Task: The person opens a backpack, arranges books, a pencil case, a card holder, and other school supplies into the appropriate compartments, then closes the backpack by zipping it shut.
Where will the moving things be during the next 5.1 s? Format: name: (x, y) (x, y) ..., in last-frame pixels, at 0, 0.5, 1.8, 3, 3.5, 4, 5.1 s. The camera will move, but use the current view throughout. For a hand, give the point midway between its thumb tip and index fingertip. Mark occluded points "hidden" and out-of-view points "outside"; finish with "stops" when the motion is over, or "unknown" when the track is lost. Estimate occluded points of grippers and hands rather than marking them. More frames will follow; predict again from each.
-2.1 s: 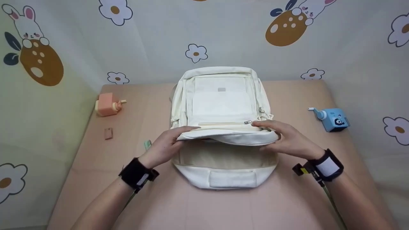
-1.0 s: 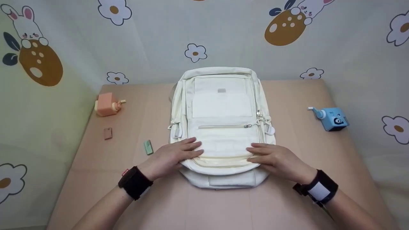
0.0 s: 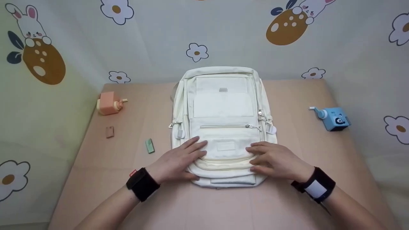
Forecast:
left hand: (199, 168) (202, 167) (171, 130) (169, 130) (169, 139) (170, 146) (169, 145)
right hand: (249, 169) (229, 145) (211, 143) (185, 150) unknown

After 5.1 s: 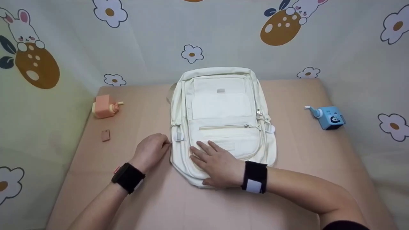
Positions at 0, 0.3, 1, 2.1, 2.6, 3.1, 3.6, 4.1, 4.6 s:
left hand: (166, 147) (165, 151) (166, 162) (165, 164) (168, 172) (173, 176) (174, 177) (175, 175) (178, 178)
right hand: (194, 172) (194, 171) (194, 171) (214, 174) (214, 171) (214, 172) (215, 171) (235, 174) (237, 174)

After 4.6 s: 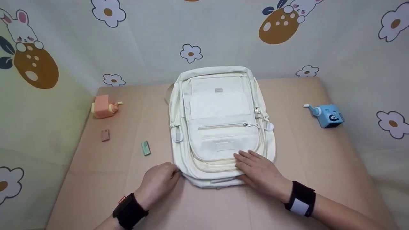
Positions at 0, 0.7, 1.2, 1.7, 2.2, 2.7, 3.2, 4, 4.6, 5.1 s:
left hand: (177, 177) (176, 176) (175, 177) (188, 182) (191, 182) (193, 182) (199, 184) (219, 181) stops
right hand: (236, 173) (234, 171) (212, 167) (210, 159) (218, 166) (245, 165) (243, 161) (242, 161) (258, 159) (260, 159)

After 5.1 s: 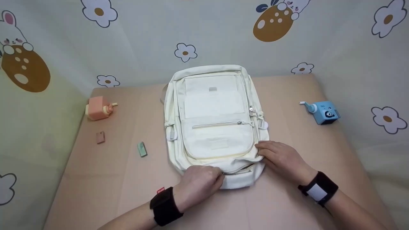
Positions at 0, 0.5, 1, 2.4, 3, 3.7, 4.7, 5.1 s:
left hand: (216, 181) (236, 178) (234, 178) (202, 166) (199, 166) (228, 172) (231, 167) (233, 167)
right hand: (257, 157) (257, 156) (254, 161) (245, 172) (262, 163) (262, 166) (272, 157) (275, 154)

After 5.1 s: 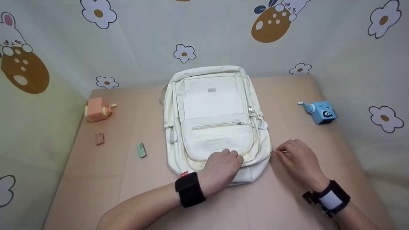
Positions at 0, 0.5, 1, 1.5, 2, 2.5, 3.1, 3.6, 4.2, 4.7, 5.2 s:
left hand: (232, 167) (252, 164) (252, 160) (252, 161) (252, 161) (268, 158) (265, 159) (265, 160) (264, 161) (263, 164) (261, 169)
right hand: (274, 154) (274, 154) (274, 154) (273, 143) (268, 132) (268, 136) (269, 135) (266, 125) (261, 119) (264, 116) (266, 116)

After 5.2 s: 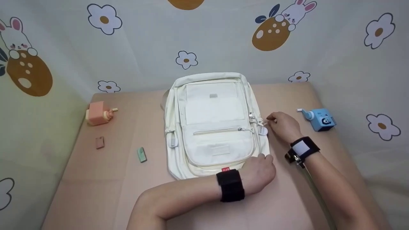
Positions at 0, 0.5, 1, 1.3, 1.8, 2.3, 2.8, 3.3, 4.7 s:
left hand: (261, 175) (259, 185) (224, 157) (218, 144) (242, 124) (246, 121) (246, 119) (247, 120) (248, 133)
right hand: (266, 122) (268, 123) (266, 123) (258, 125) (254, 119) (254, 119) (253, 119) (255, 121) (255, 131)

